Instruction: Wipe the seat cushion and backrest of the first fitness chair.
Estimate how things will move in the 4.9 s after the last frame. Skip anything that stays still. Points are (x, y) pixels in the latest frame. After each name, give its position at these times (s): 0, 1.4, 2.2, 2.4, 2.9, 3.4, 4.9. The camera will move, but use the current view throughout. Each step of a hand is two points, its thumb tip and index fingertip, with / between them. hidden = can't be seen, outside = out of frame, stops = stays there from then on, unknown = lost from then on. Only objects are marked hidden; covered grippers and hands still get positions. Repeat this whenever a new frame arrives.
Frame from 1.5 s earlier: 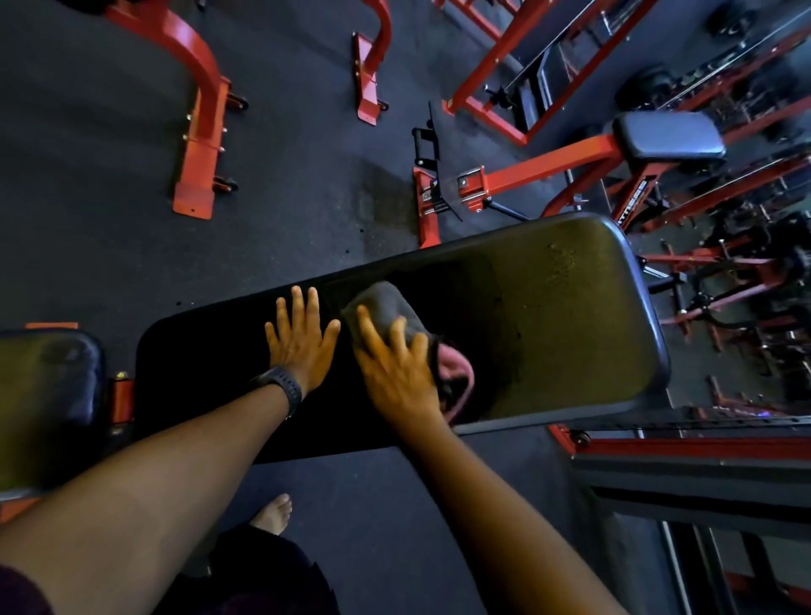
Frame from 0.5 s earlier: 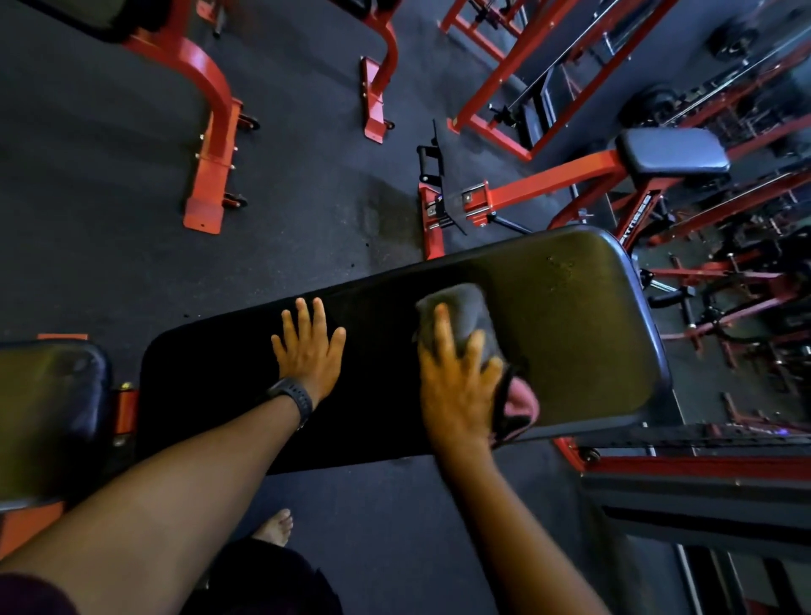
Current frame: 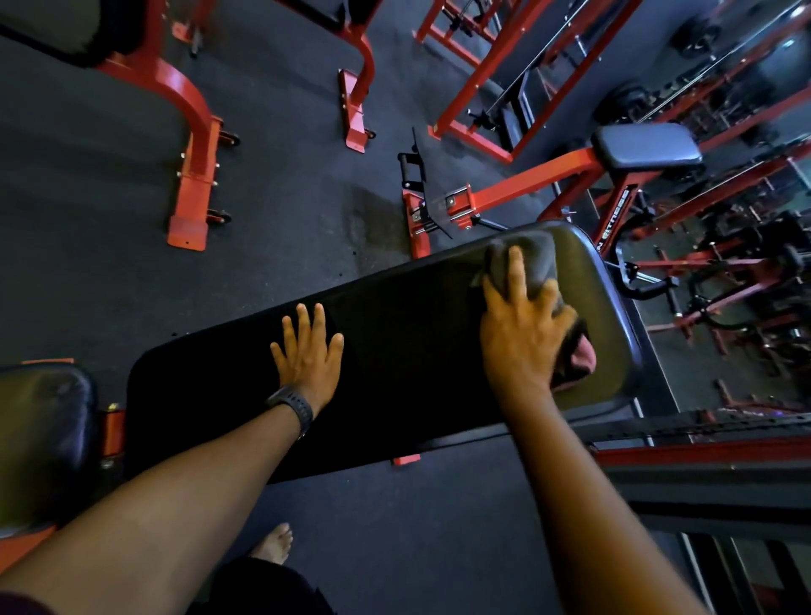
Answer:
grey and pink cleaning cloth: (541, 302) (447, 325) (580, 296) (478, 347) (509, 350) (540, 335) (596, 280)
left hand: (336, 334)/(315, 306) (379, 319)/(358, 287) (396, 307)/(373, 276) (402, 306)/(379, 275) (413, 300)/(393, 267) (428, 296)/(408, 262) (445, 297)/(434, 262)
right hand: (497, 315)/(490, 282) (406, 350)/(391, 313) (533, 308)/(530, 267) (434, 364)/(425, 326) (461, 364)/(461, 325) (495, 345)/(492, 306) (547, 285)/(551, 249)

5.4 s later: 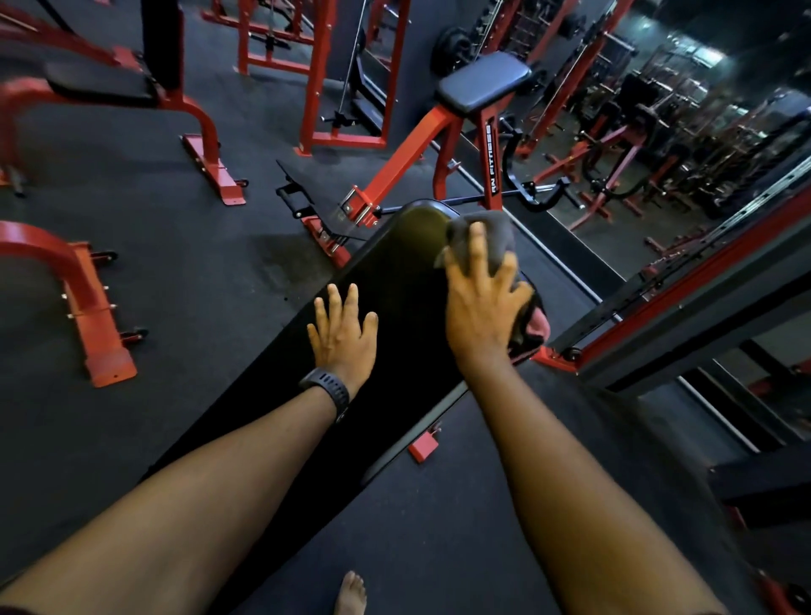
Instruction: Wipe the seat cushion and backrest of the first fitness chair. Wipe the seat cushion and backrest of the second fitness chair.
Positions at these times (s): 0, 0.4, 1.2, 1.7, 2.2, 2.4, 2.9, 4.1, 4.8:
grey and pink cleaning cloth: (494, 276) (382, 374) (11, 589) hidden hidden hidden hidden hidden outside
left hand: (370, 312)/(351, 285) (348, 315)/(364, 313) outside unknown
right hand: (453, 295)/(451, 251) (343, 379)/(361, 320) outside unknown

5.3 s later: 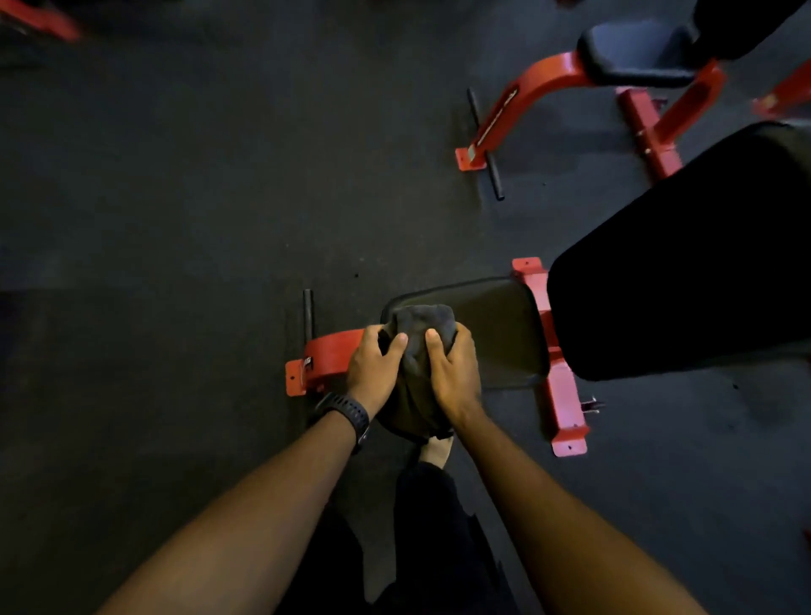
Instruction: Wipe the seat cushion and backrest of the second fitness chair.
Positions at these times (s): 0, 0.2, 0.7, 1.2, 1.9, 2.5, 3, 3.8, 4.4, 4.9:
grey and pink cleaning cloth: (417, 370) (422, 356) (423, 340) (419, 360) (422, 326) (431, 315) (452, 300) (450, 354) (464, 330) (476, 330)
left hand: (402, 334)/(395, 333) (411, 326)/(403, 326) (387, 355)/(386, 309) (404, 367)/(385, 307) (402, 371)/(387, 305) (405, 369)/(390, 299) (411, 358)/(391, 297) (422, 343)/(404, 291) (438, 340)/(415, 294) (445, 326)/(432, 287)
right hand: (432, 329)/(448, 322) (436, 319)/(449, 314) (390, 351)/(402, 319) (392, 372)/(401, 341) (396, 342)/(393, 307) (410, 329)/(408, 294) (432, 308)/(432, 275) (425, 366)/(435, 334) (439, 337)/(441, 306) (451, 334)/(452, 305)

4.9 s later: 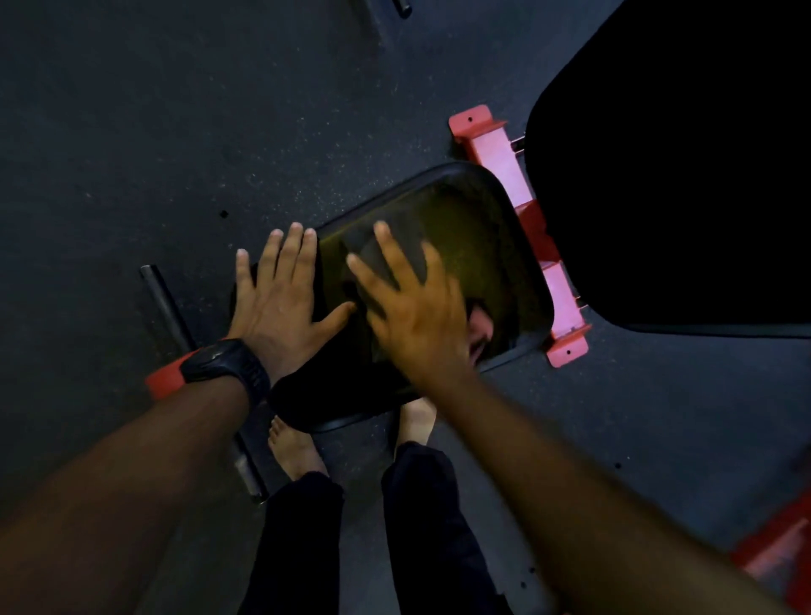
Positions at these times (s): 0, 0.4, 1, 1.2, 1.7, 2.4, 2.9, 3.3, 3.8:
grey and pink cleaning cloth: (409, 289) (436, 317) (439, 308) (495, 244) (433, 278) (455, 297) (646, 92) (624, 240) (642, 235)
left hand: (351, 299)/(304, 228) (359, 303)/(311, 230) (371, 304)/(323, 229) (368, 308)/(322, 232) (331, 320)/(282, 250) (353, 331)/(313, 267) (551, 254)/(467, 175) (523, 291)/(457, 199) (516, 298)/(447, 204)
right hand: (367, 310)/(350, 256) (398, 338)/(396, 283) (393, 327)/(385, 277) (467, 260)/(471, 202) (398, 307)/(404, 242) (436, 342)/(407, 279) (566, 173)/(526, 101) (557, 292)/(520, 241) (580, 307)/(539, 242)

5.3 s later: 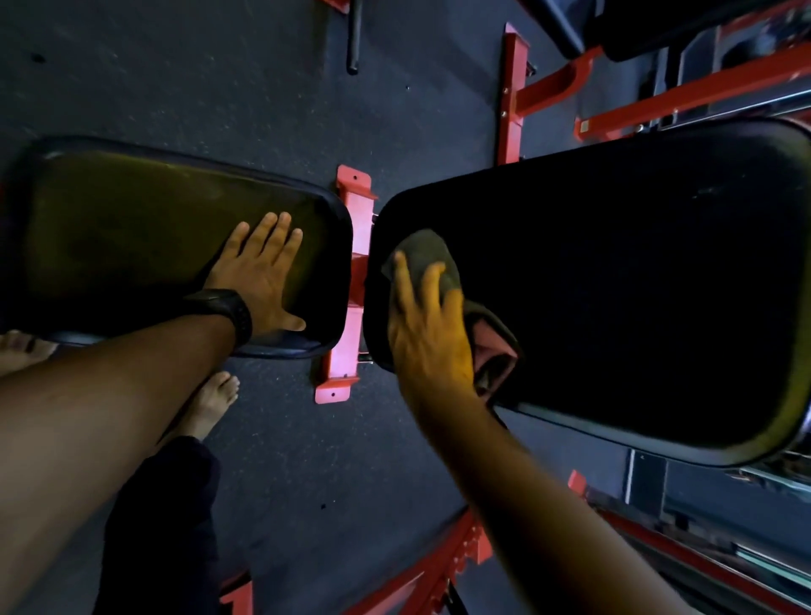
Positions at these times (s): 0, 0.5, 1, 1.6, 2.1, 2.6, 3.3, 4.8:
grey and pink cleaning cloth: (451, 311) (476, 306) (444, 291) (521, 333) (548, 329) (553, 364) (730, 145) (734, 203)
left hand: (308, 322)/(293, 224) (435, 334)/(397, 238) (407, 280)/(392, 253) (416, 274)/(393, 239) (419, 274)/(395, 240) (435, 272)/(402, 240) (448, 270)/(419, 234) (443, 275)/(418, 237)
right hand: (404, 333)/(392, 280) (428, 335)/(415, 271) (394, 323)/(389, 265) (468, 380)/(447, 312) (486, 379)/(468, 308) (505, 416)/(481, 345) (610, 239)/(641, 120) (606, 261)/(633, 157)

